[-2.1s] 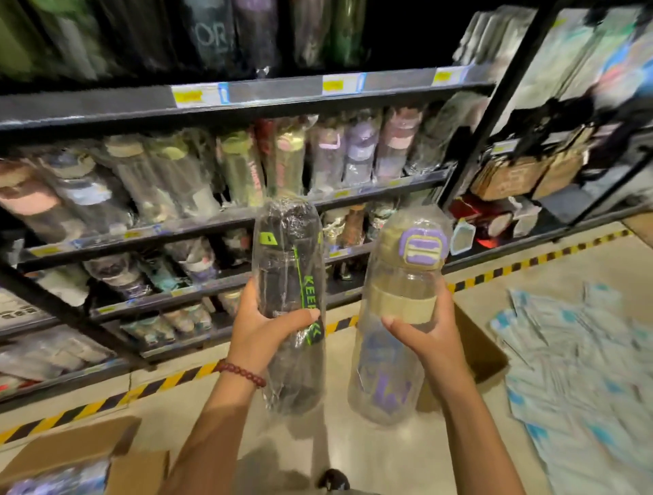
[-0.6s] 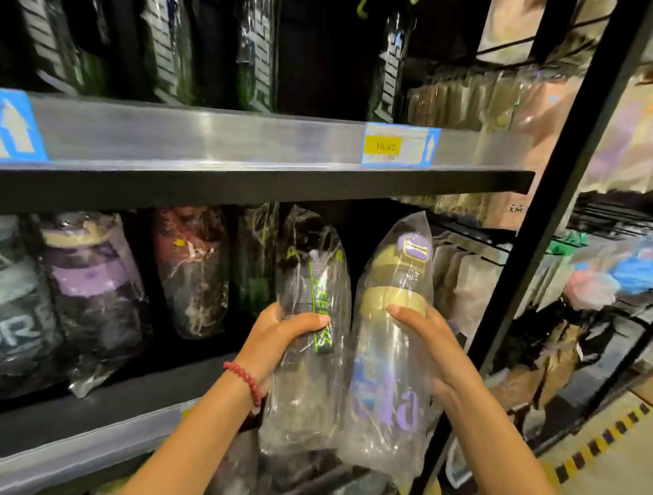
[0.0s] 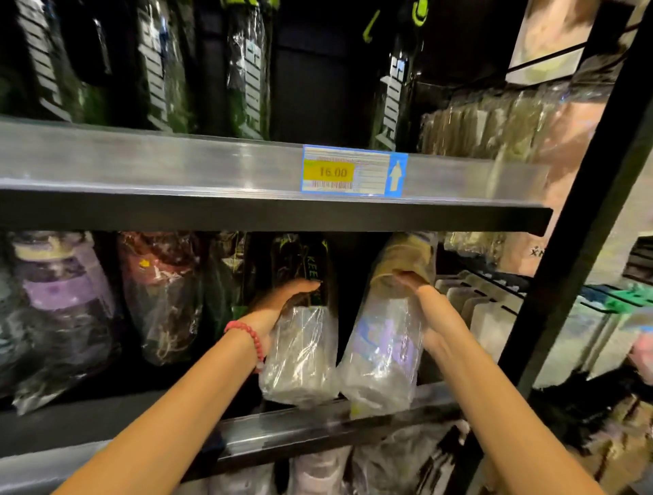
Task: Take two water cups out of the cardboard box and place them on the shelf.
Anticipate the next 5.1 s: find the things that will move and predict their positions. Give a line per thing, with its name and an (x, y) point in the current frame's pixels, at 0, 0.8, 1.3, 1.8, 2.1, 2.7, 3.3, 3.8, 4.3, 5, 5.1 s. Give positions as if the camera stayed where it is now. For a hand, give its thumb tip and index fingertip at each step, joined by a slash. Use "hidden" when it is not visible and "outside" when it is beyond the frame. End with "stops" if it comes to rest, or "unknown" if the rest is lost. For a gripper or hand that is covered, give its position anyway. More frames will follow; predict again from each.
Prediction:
smoky bottle with green KEEP lettering: (302, 318) (296, 303) (303, 298) (309, 294) (307, 281) (304, 276) (306, 279) (306, 279) hidden hidden hidden
clear bottle with beige lid and purple latch: (389, 322) (383, 303) (367, 303) (371, 295) (365, 283) (358, 274) (360, 271) hidden hidden hidden hidden
left hand: (323, 276)/(324, 285) (324, 308)/(276, 268) unknown
right hand: (391, 281)/(388, 280) (365, 288)/(392, 268) (349, 337)/(361, 298) (353, 336)/(369, 313) (341, 316)/(377, 284) (335, 306)/(374, 273) (346, 354)/(361, 331) outside unknown

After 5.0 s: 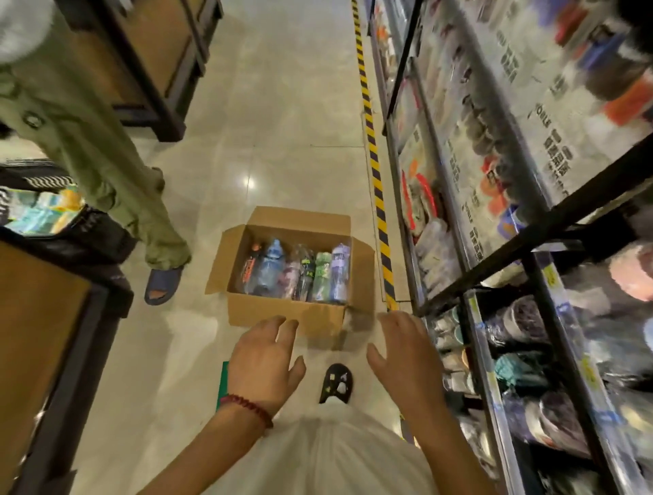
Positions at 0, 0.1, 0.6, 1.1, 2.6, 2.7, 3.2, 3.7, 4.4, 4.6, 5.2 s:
smoky bottle with orange latch and lettering: (250, 267) (250, 267) (250, 267) (250, 267) (261, 269) (260, 268) (257, 223) (265, 114) (301, 80) (304, 117) (408, 227)
light blue bottle with dark handle: (270, 268) (270, 268) (270, 268) (270, 268) (280, 266) (282, 267) (297, 227) (317, 124) (375, 125) (354, 184) (420, 384)
left hand: (295, 380)/(289, 340) (302, 353)/(294, 316) (274, 269)/(265, 249) (254, 221)/(252, 217) (271, 268)/(264, 272) (270, 269)/(263, 270) (266, 221)/(258, 220) (274, 114)/(266, 115) (311, 98)/(311, 81) (307, 138)/(309, 122) (396, 257)/(424, 232)
right hand: (370, 354)/(377, 330) (369, 325)/(375, 305) (326, 263)/(330, 240) (277, 226)/(281, 217) (269, 267)/(285, 265) (274, 272)/(283, 266) (287, 235)/(299, 225) (297, 133)/(322, 122) (331, 133)/(394, 126) (304, 174)/(385, 187) (364, 339)/(454, 393)

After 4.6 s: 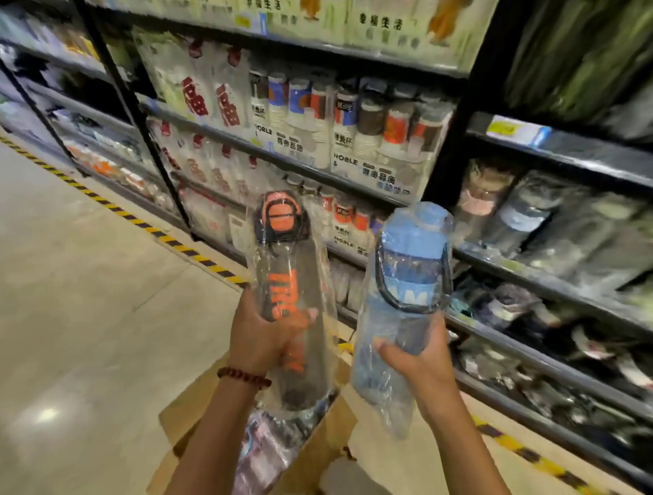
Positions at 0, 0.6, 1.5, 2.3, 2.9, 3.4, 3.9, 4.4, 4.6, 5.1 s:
smoky bottle with orange latch and lettering: (291, 301) (477, 299) (647, 88) (604, 46) (641, 43) (599, 43) (574, 44) (582, 42) (586, 41) (578, 50)
light blue bottle with dark handle: (404, 309) (608, 379) outside outside outside outside outside (642, 85) (639, 82) (634, 84)
left hand: (318, 314)/(284, 300) (512, 327)/(464, 290) outside/(619, 93) (617, 62)/(586, 50) outside/(620, 49) (624, 59)/(582, 37) (596, 58)/(553, 44) (596, 76)/(556, 51) (597, 77)/(559, 53) (575, 85)/(540, 65)
right hand: (371, 345)/(405, 288) (561, 399)/(623, 360) outside outside outside outside (629, 96)/outside (595, 102)/outside (587, 105)/outside (612, 117)/outside

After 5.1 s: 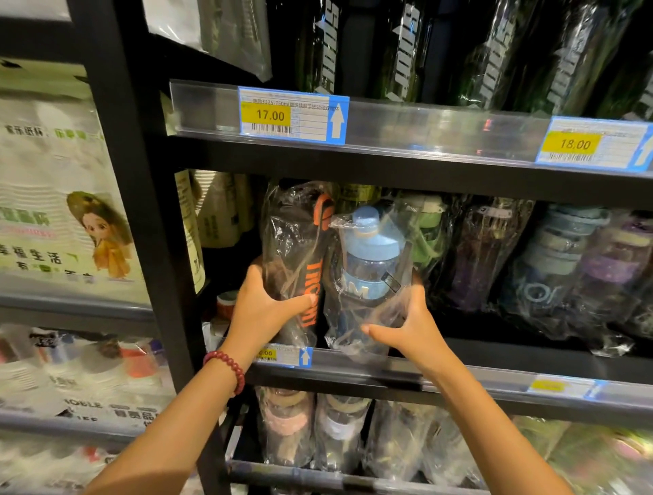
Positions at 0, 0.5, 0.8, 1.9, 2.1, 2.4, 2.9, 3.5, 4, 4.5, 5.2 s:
smoky bottle with orange latch and lettering: (297, 263) (289, 262) (289, 261) (283, 253) (280, 272) stops
light blue bottle with dark handle: (368, 278) (368, 274) (369, 272) (360, 267) (354, 271) stops
left hand: (312, 295)/(276, 269) (312, 294)/(248, 256) (311, 297)/(262, 262) (305, 299)/(261, 271) (294, 331)/(258, 284) (302, 462)/(288, 411) outside unknown
right hand: (361, 325)/(391, 295) (349, 319)/(387, 292) (351, 315)/(389, 297) (344, 312)/(380, 293) (367, 338)/(395, 302) (346, 476)/(347, 429) outside outside outside outside outside

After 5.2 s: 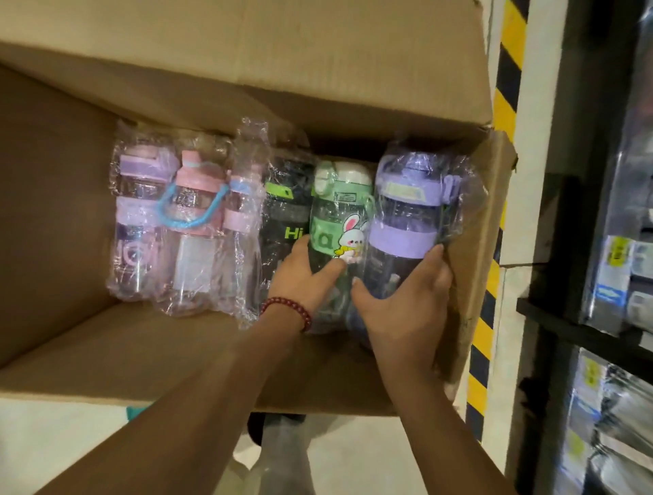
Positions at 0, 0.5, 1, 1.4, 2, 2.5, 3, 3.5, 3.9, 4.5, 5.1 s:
green bottle with rabbit picture: (337, 243) (315, 258) (249, 316) hidden hidden hidden hidden hidden hidden hidden hidden
clear bottle with lavender lid and band: (400, 248) (376, 271) (373, 330) hidden hidden hidden hidden hidden hidden hidden hidden
left hand: (346, 256)/(318, 237) (345, 263)/(297, 240) (312, 382)/(241, 274) unknown
right hand: (353, 274)/(440, 240) (335, 281)/(410, 258) (324, 380)/(400, 305) unknown

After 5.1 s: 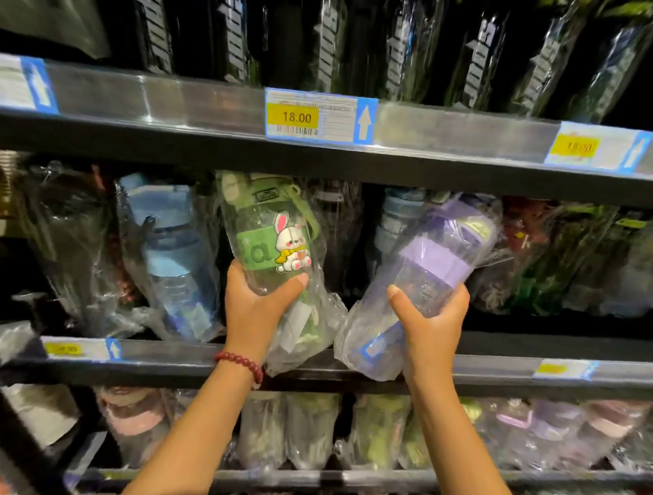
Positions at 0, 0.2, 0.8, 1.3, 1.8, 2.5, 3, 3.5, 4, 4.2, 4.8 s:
green bottle with rabbit picture: (278, 265) (285, 256) (302, 256) (320, 260) (282, 275) (280, 274) (266, 270) (265, 268) (271, 267) (271, 267) hidden
clear bottle with lavender lid and band: (423, 284) (436, 275) (468, 268) (446, 279) (372, 271) (362, 269) (337, 264) (335, 263) (333, 258) (333, 258) hidden
left hand: (309, 278)/(275, 247) (316, 267)/(280, 242) (334, 265)/(298, 250) (343, 286)/(321, 254) (303, 310)/(265, 267) (297, 325)/(254, 270) (283, 317)/(239, 273) (284, 318)/(242, 280) (288, 414)/(253, 359) outside outside
right hand: (391, 288)/(434, 267) (404, 277)/(449, 262) (423, 269)/(480, 269) (396, 286)/(463, 280) (335, 307)/(398, 269) (336, 324)/(369, 291) (313, 315)/(347, 281) (313, 313)/(353, 269) (332, 403)/(339, 353) outside outside

